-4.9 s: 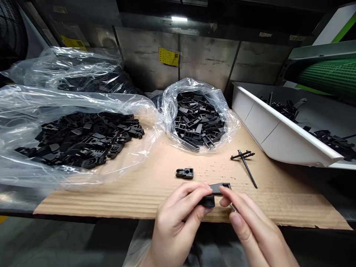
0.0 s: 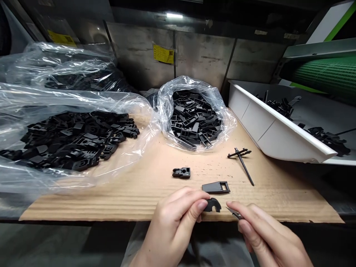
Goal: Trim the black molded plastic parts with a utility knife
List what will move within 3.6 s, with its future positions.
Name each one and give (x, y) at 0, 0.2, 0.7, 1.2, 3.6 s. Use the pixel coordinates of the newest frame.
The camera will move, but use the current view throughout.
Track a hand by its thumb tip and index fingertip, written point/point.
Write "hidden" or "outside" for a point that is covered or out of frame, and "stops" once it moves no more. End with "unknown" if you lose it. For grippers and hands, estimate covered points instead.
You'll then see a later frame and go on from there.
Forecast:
slim metal utility knife: hidden (240, 210) (232, 221) (227, 222) (225, 220)
black plastic hooked clip: (211, 205) (210, 208) (212, 213) (211, 217) (199, 206)
left hand: (202, 201)/(213, 202) (201, 201)/(213, 208) (209, 192)/(206, 214) (210, 196)/(206, 218) (199, 191)/(201, 209)

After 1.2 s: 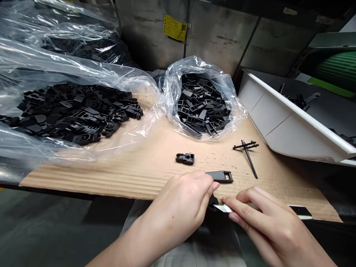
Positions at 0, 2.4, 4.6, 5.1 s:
black plastic hooked clip: (213, 202) (201, 192) hidden hidden
black plastic hooked clip: (185, 159) (185, 159) (185, 159) (220, 182)
left hand: (213, 183)/(208, 203) (202, 177)/(203, 195) (140, 128)/(145, 123) (215, 189)/(228, 184)

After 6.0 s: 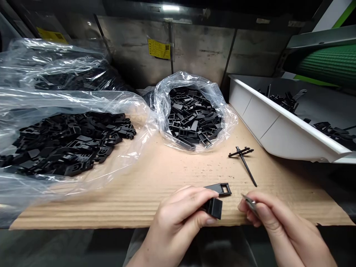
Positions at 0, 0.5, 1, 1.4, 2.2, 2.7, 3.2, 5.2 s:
slim metal utility knife: (252, 206) (226, 206) (251, 219) (236, 200) (228, 215) (228, 216) (260, 217) (244, 210)
black plastic hooked clip: (213, 207) (213, 207) (216, 204) (205, 202) (212, 209) (213, 211) (213, 205) hidden
left hand: (211, 213)/(224, 199) (207, 208)/(221, 196) (211, 207)/(223, 199) (212, 209)/(218, 204) (208, 211)/(224, 204) (209, 213)/(228, 208) (208, 212)/(223, 206) (218, 195)/(224, 188)
right hand: (258, 207)/(244, 202) (230, 211)/(223, 223) (232, 224)/(226, 224) (244, 208)/(231, 199) (235, 224)/(224, 226) (235, 227)/(229, 236) (255, 225)/(237, 197) (244, 223)/(238, 208)

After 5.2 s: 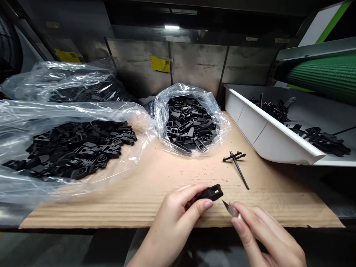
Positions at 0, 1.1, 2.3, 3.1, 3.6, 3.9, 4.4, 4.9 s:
slim metal utility knife: (234, 211) (225, 196) (232, 190) (219, 206) (215, 204) (224, 202) (217, 208) (216, 208)
black plastic lever with square hole: (209, 194) (205, 195) (204, 194) (198, 196) (197, 199) (197, 198) (198, 200) (197, 201)
left hand: (209, 197)/(216, 190) (202, 199)/(206, 206) (202, 199)/(208, 196) (194, 192)/(201, 192) (195, 194)/(202, 199) (193, 191)/(200, 197) (196, 194)/(204, 202) (196, 195)/(202, 203)
right hand: (234, 224)/(228, 209) (231, 203)/(222, 200) (237, 203)/(223, 187) (231, 218)/(221, 210) (233, 212)/(225, 214) (233, 208)/(237, 223) (230, 215)/(228, 224) (233, 214)/(231, 222)

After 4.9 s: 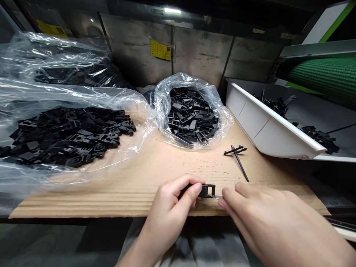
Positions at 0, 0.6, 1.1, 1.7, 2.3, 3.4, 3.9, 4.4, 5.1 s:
slim metal utility knife: (219, 198) (235, 227) (221, 192) (220, 184) (217, 188) (207, 197) (214, 203) (210, 203) (212, 196)
black plastic lever with square hole: (202, 191) (204, 185) (201, 187) (202, 187) (202, 189) (198, 203) (197, 200) (198, 202) (194, 191)
left hand: (201, 185)/(207, 193) (205, 178)/(202, 164) (203, 187)/(210, 189) (202, 188)/(211, 191) (203, 190)/(209, 198) (199, 188)/(203, 211) (197, 187)/(199, 214) (197, 189)/(198, 214) (200, 191)/(206, 190)
right hand: (236, 203)/(234, 211) (216, 204)/(210, 199) (226, 205)/(218, 191) (226, 193)/(216, 188) (224, 196)/(216, 192) (210, 199)/(210, 218) (218, 209)/(210, 212) (213, 211)/(204, 213) unknown

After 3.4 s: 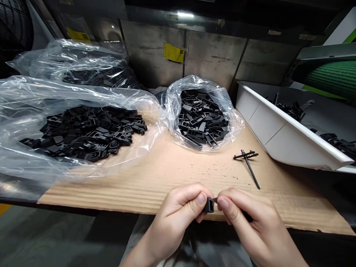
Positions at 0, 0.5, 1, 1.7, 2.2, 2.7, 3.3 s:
slim metal utility knife: (217, 200) (224, 208) (219, 207) (222, 200) (224, 195) (218, 192) (217, 197)
black plastic lever with square hole: (208, 205) (207, 203) (207, 205) (203, 194) (202, 189) (204, 190) (205, 189)
left hand: (209, 191)/(213, 214) (207, 189)/(208, 217) (207, 192)/(207, 217) (209, 193)/(216, 193) (204, 188)/(220, 190) (205, 192)/(221, 188) (206, 192)/(219, 186)
right hand: (220, 203)/(219, 222) (228, 213)/(219, 216) (222, 215)/(213, 216) unknown

